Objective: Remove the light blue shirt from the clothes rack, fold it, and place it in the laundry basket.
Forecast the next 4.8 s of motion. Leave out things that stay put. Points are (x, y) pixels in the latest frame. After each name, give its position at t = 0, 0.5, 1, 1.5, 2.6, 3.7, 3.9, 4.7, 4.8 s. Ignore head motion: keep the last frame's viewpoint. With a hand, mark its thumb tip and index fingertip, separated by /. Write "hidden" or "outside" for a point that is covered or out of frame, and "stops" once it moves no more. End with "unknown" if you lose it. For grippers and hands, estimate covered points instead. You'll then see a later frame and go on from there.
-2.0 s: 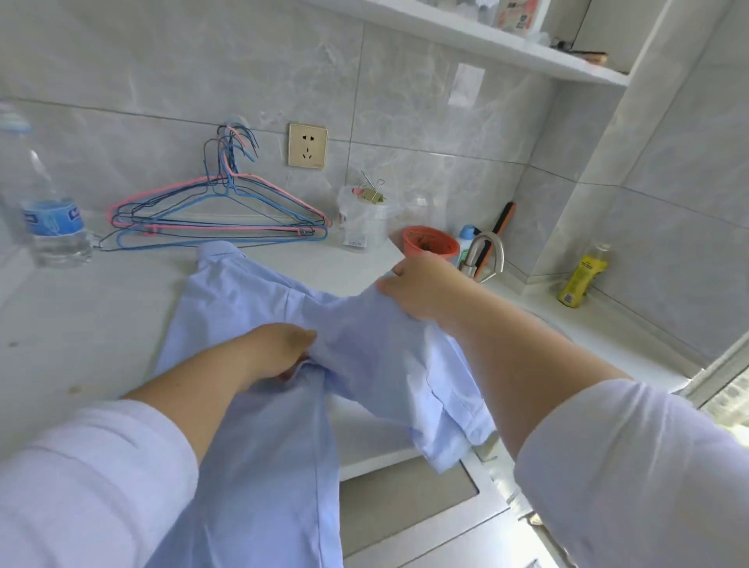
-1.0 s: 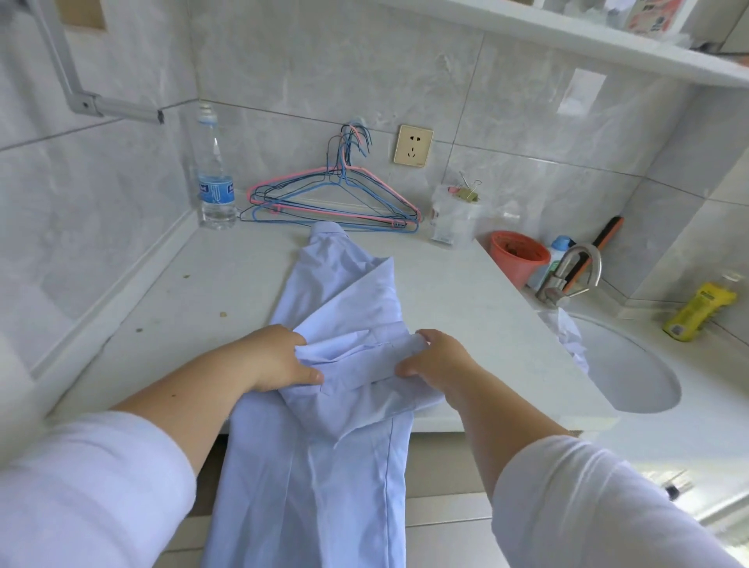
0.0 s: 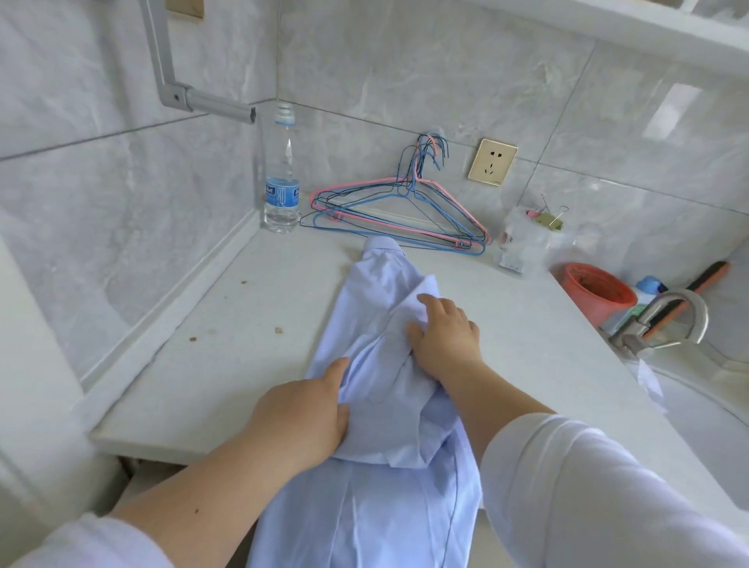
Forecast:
light blue shirt: (380, 416) (381, 469) (376, 501) (396, 447) (389, 373) (403, 375) (383, 353) (377, 363) (384, 368)
left hand: (348, 390)/(348, 342) (319, 412)/(290, 393) outside/(318, 551) (316, 416)/(310, 377) (390, 425)/(372, 359) (341, 282)/(329, 316) (329, 264)/(316, 281) (353, 315)/(324, 334) (382, 340)/(343, 341)
right hand: (415, 318)/(420, 293) (481, 431)/(489, 468) outside/(402, 544) (508, 458)/(509, 420) (389, 401)/(407, 360) (501, 302)/(500, 320) (445, 281)/(478, 265) (413, 346)/(430, 358) (422, 356)/(439, 365)

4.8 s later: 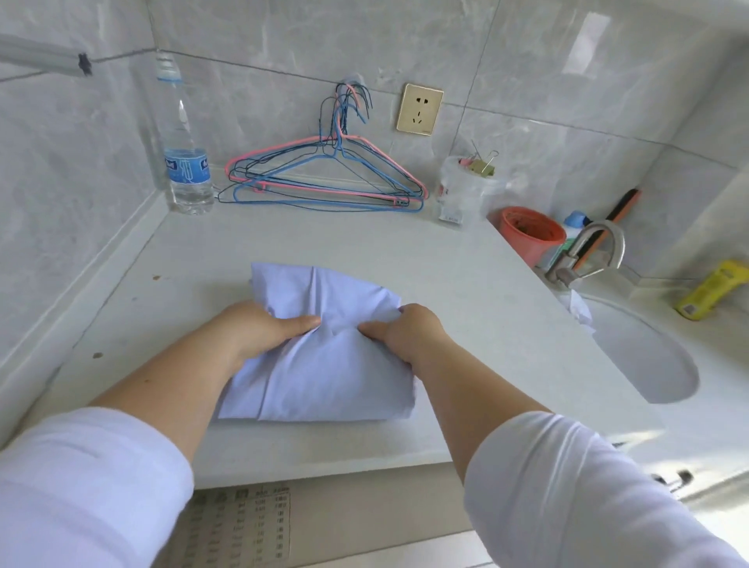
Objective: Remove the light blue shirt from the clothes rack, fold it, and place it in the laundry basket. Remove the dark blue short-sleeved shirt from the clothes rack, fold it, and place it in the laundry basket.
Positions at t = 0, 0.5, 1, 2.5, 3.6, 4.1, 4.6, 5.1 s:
light blue shirt: (325, 348) (575, 476) outside outside hidden hidden hidden hidden
left hand: (320, 318)/(280, 325) (570, 447)/(573, 416) outside outside unknown
right hand: (364, 328)/(382, 334) (620, 486)/(604, 454) outside outside unknown

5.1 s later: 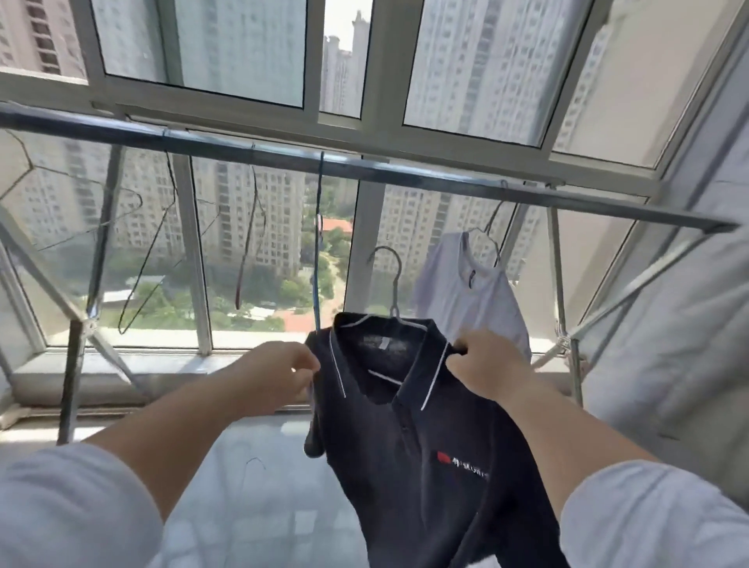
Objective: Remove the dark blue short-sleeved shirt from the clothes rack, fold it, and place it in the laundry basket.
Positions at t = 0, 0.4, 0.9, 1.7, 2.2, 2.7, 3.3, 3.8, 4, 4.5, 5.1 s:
dark blue polo shirt: (421, 468) (347, 549) (270, 523) (239, 461) (232, 431) (243, 418) (208, 434) (258, 453) (261, 441) (256, 390) (197, 427)
gray wire hanger: (394, 319) (370, 368) (322, 352) (250, 286) (256, 269) (264, 263) (287, 239) (389, 288) (472, 280) (458, 208) (413, 222)
left hand: (309, 370)/(324, 370) (268, 403)/(267, 416) (297, 345)/(294, 348) (211, 282)/(216, 283) (200, 259)/(215, 259) (215, 251)/(227, 251) (257, 232)/(264, 250) (290, 312)/(282, 329) (268, 296)/(267, 313) (268, 281)/(266, 298) (204, 290)/(206, 307)
right hand: (456, 358)/(468, 368) (460, 391)/(467, 406) (389, 365)/(366, 350) (391, 367)/(387, 372) (398, 349)/(403, 321) (422, 342)/(398, 332) (442, 250)/(446, 234) (393, 279)/(401, 290) (473, 273)/(482, 287) (476, 214)/(470, 220) (422, 230)/(418, 242)

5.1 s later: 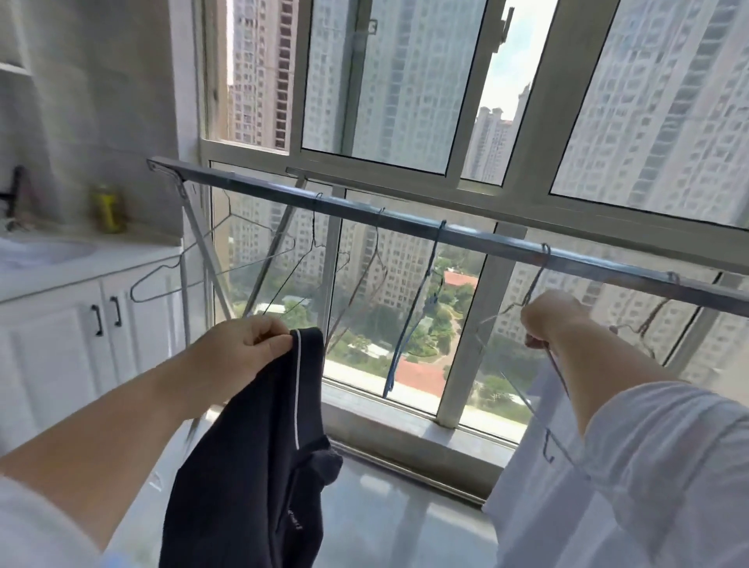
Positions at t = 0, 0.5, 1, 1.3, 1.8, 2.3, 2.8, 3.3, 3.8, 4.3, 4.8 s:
dark blue polo shirt: (252, 468) (27, 512) outside hidden outside outside outside outside outside outside outside
gray wire hanger: (523, 308) (350, 319) hidden hidden hidden hidden hidden hidden hidden hidden hidden
left hand: (295, 338)/(293, 353) outside outside unknown
right hand: (539, 317)/(532, 329) (124, 438)/(166, 374) outside outside outside outside outside outside outside outside outside

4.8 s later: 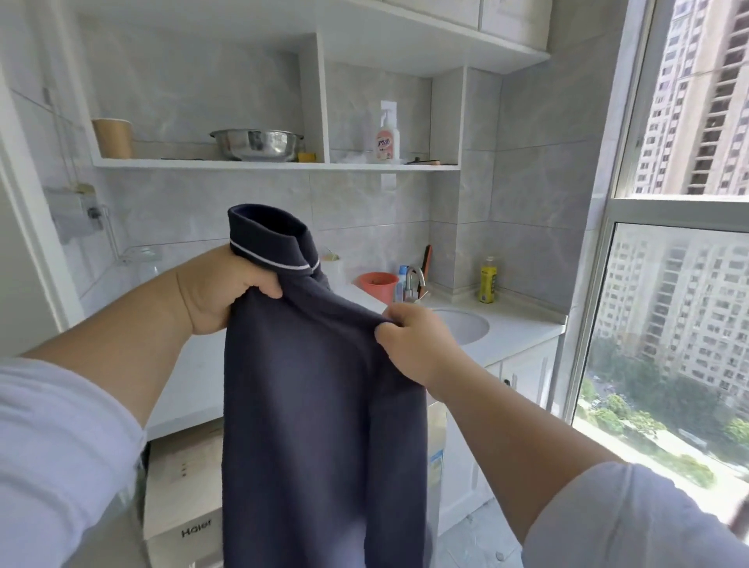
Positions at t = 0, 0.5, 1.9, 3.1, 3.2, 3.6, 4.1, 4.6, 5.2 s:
dark blue polo shirt: (322, 422) (319, 422) (243, 388) (296, 320) (295, 321) (283, 326) (296, 357) (300, 360) (286, 359)
left hand: (285, 303)/(312, 280) (244, 306)/(287, 281) (140, 225)/(132, 223) (229, 252)/(226, 251) (231, 253)/(223, 252) (230, 260)/(223, 262) (306, 321)/(305, 314) (307, 325)/(303, 316) (249, 315)/(255, 317)
right hand: (383, 328)/(381, 337) (355, 354)/(323, 347) (366, 278)/(367, 289) (370, 257)/(360, 245) (363, 262)/(354, 250) (342, 273)/(334, 264) (341, 298)/(355, 293) (334, 310)/(335, 309) (275, 302)/(278, 308)

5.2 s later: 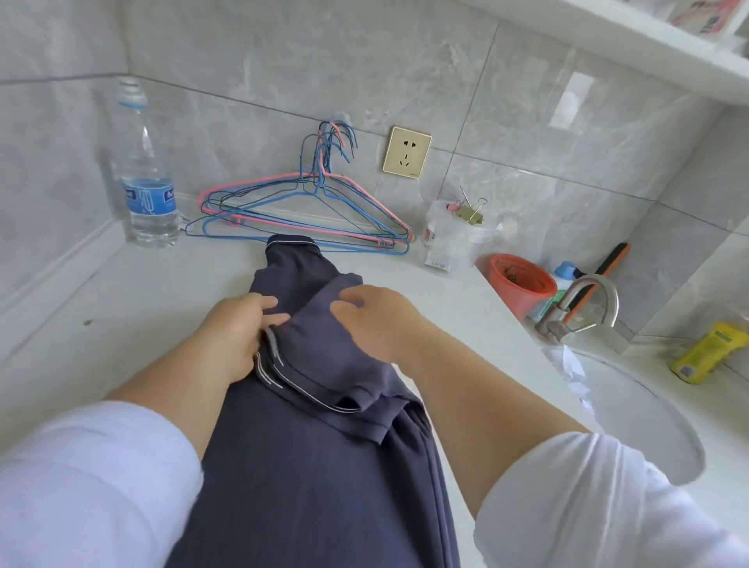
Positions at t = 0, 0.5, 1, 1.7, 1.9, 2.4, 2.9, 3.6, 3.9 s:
dark blue polo shirt: (316, 439) (305, 450) (291, 532) outside outside outside (310, 415) (310, 431) (314, 506)
left hand: (278, 299)/(291, 301) (275, 360)/(286, 333) (241, 424)/(245, 379) outside outside (29, 549)/outside (202, 413)/(207, 352) outside/(239, 443) outside/(228, 534)
right hand: (337, 303)/(340, 310) (309, 395)/(325, 357) (473, 475)/(457, 484) outside outside outside/(585, 501) (438, 418)/(451, 362) outside/(363, 460) outside/(378, 545)

